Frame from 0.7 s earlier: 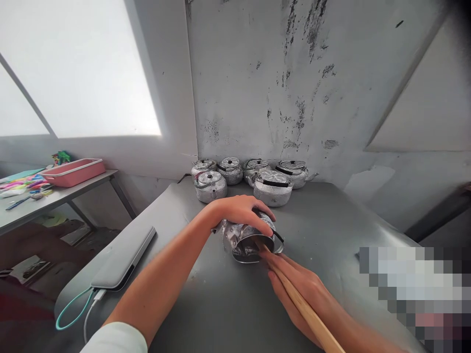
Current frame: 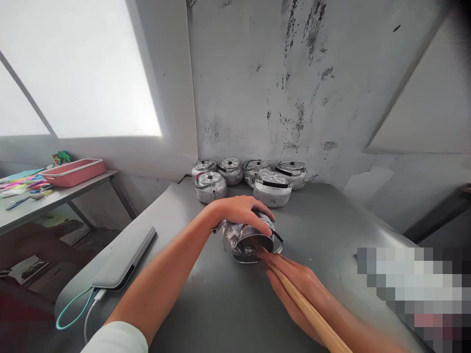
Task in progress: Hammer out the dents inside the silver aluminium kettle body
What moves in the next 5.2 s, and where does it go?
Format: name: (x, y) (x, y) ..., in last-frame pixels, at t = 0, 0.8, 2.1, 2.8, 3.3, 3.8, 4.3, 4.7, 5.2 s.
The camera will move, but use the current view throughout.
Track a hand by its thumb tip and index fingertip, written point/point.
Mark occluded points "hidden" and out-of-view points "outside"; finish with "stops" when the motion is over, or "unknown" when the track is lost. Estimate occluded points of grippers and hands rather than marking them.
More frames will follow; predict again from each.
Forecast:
wooden-handled hammer: (296, 296) (295, 297) (298, 293) (296, 299) (301, 297) (302, 291) (299, 293) (294, 296) (279, 294)
right hand: (273, 269)/(255, 252) (273, 272)/(256, 250) (275, 271)/(256, 249) (274, 273)/(255, 246) (275, 272)/(258, 247) (274, 268)/(258, 245) (274, 267)/(259, 246) (269, 278)/(261, 275) (268, 284)/(263, 290)

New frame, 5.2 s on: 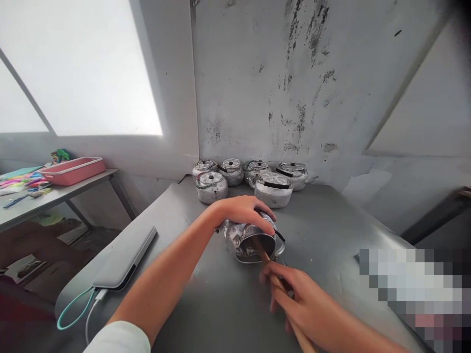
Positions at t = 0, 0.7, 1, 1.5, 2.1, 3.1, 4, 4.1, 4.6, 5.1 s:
wooden-handled hammer: (282, 294) (286, 297) (285, 298) (285, 298) (294, 298) (280, 297) (294, 292) (293, 294) (300, 291) (300, 289)
right hand: (271, 285)/(266, 290) (265, 262)/(261, 279) (264, 267)/(266, 288) (266, 263)/(265, 282) (272, 261)/(265, 274) (262, 281)/(260, 273) (269, 265)/(255, 246) (270, 266)/(254, 247) (271, 264)/(255, 245) (272, 262)/(256, 243)

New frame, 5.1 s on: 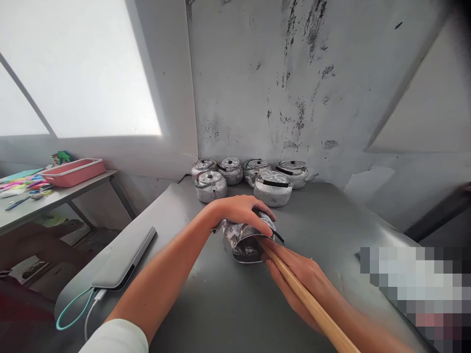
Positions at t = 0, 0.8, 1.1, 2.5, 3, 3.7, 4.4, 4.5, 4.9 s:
wooden-handled hammer: (298, 288) (286, 294) (286, 294) (297, 296) (297, 296) (297, 297) (296, 295) (298, 295) (307, 295)
right hand: (270, 261)/(254, 242) (262, 267)/(251, 257) (264, 268)/(248, 254) (270, 263)/(256, 258) (270, 265)/(254, 257) (270, 265)/(261, 264) (270, 263)/(262, 267) stops

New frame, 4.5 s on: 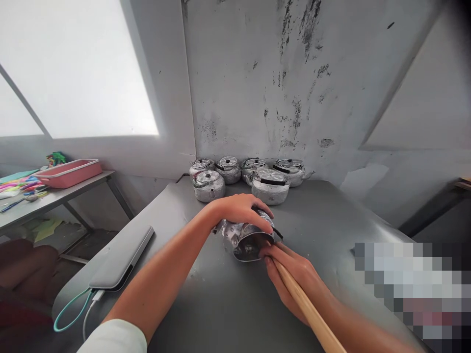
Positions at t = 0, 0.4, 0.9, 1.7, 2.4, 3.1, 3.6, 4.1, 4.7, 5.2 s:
dented lidless aluminium kettle: (248, 236) (248, 237) (248, 236) (248, 237) (248, 236) (248, 235) (248, 236) (249, 236) (248, 236) (245, 226)
wooden-handled hammer: (295, 290) (303, 290) (292, 289) (299, 289) (293, 289) (294, 288) (295, 290) (296, 289) (304, 286) (305, 287)
left hand: (272, 232)/(273, 220) (272, 232)/(274, 220) (271, 232)/(274, 220) (270, 233)/(274, 221) (270, 233)/(273, 221) (270, 232)/(273, 220) (270, 233)/(274, 221) (271, 233)/(273, 221) (271, 233)/(274, 221) (257, 210)/(265, 207)
right hand: (267, 259)/(259, 263) (267, 257)/(260, 261) (266, 259)/(257, 261) (265, 260)/(254, 260) (265, 261)/(250, 248) (266, 261)/(251, 248) (267, 258)/(252, 247) (267, 258)/(251, 246) (269, 255)/(256, 247) (280, 267)/(271, 273)

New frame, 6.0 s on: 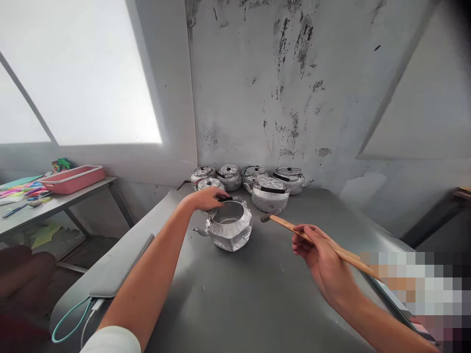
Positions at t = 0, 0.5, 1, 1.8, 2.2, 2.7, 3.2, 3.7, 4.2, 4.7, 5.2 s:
dented lidless aluminium kettle: (230, 226) (235, 222) (231, 231) (238, 229) (243, 225) (239, 218) (238, 225) (239, 231) (247, 236) (251, 229) (249, 227)
wooden-handled hammer: (327, 246) (318, 250) (316, 251) (315, 247) (312, 253) (317, 255) (312, 257) (314, 257) (317, 253) (321, 253) (322, 252)
left hand: (225, 207)/(231, 200) (234, 202)/(238, 193) (228, 215)/(234, 203) (232, 211)/(236, 201) (232, 211)/(238, 205) (227, 209)/(231, 206) (226, 208)/(231, 205) (240, 207)/(241, 197) (251, 217)/(249, 204) (252, 201)/(236, 204) (251, 202)/(243, 203)
right hand: (304, 225)/(296, 231) (295, 230)/(289, 240) (290, 233)/(285, 244) (295, 230)/(289, 242) (290, 234)/(288, 241) (296, 238)/(293, 240) (292, 244)/(288, 245) (294, 241)/(290, 243) (296, 237)/(292, 240) (299, 234)/(295, 237) (301, 234)/(296, 237)

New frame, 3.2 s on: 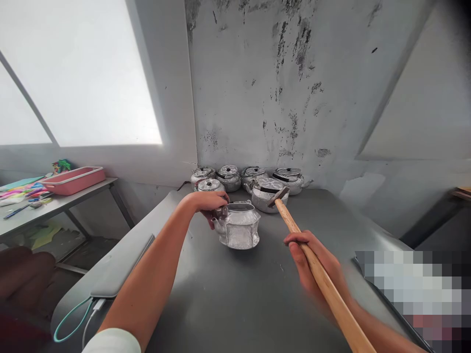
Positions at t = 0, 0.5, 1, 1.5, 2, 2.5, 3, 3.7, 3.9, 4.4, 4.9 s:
dented lidless aluminium kettle: (238, 226) (239, 231) (246, 236) (249, 230) (248, 227) (230, 217) (225, 230) (245, 242) (244, 226) (247, 228) (249, 228)
wooden-handled hammer: (311, 257) (312, 257) (315, 253) (319, 253) (320, 252) (322, 252) (323, 252) (324, 254) (326, 256) stops
left hand: (226, 209)/(231, 205) (239, 208)/(241, 198) (250, 218)/(249, 204) (251, 201)/(235, 205) (250, 203)/(243, 204) (250, 205)/(243, 200) (252, 224)/(238, 219) (237, 219)/(244, 207) (234, 208)/(248, 200) (250, 229)/(252, 207) (245, 208)/(241, 202)
right hand: (290, 244)/(287, 246) (292, 242)/(288, 244) (294, 237)/(290, 241) (297, 235)/(293, 238) (299, 234)/(294, 237) (301, 233)/(296, 237) (303, 232)/(297, 235) (302, 234)/(297, 237) (303, 236)/(298, 238) (303, 234)/(298, 237) (307, 238)/(300, 239)

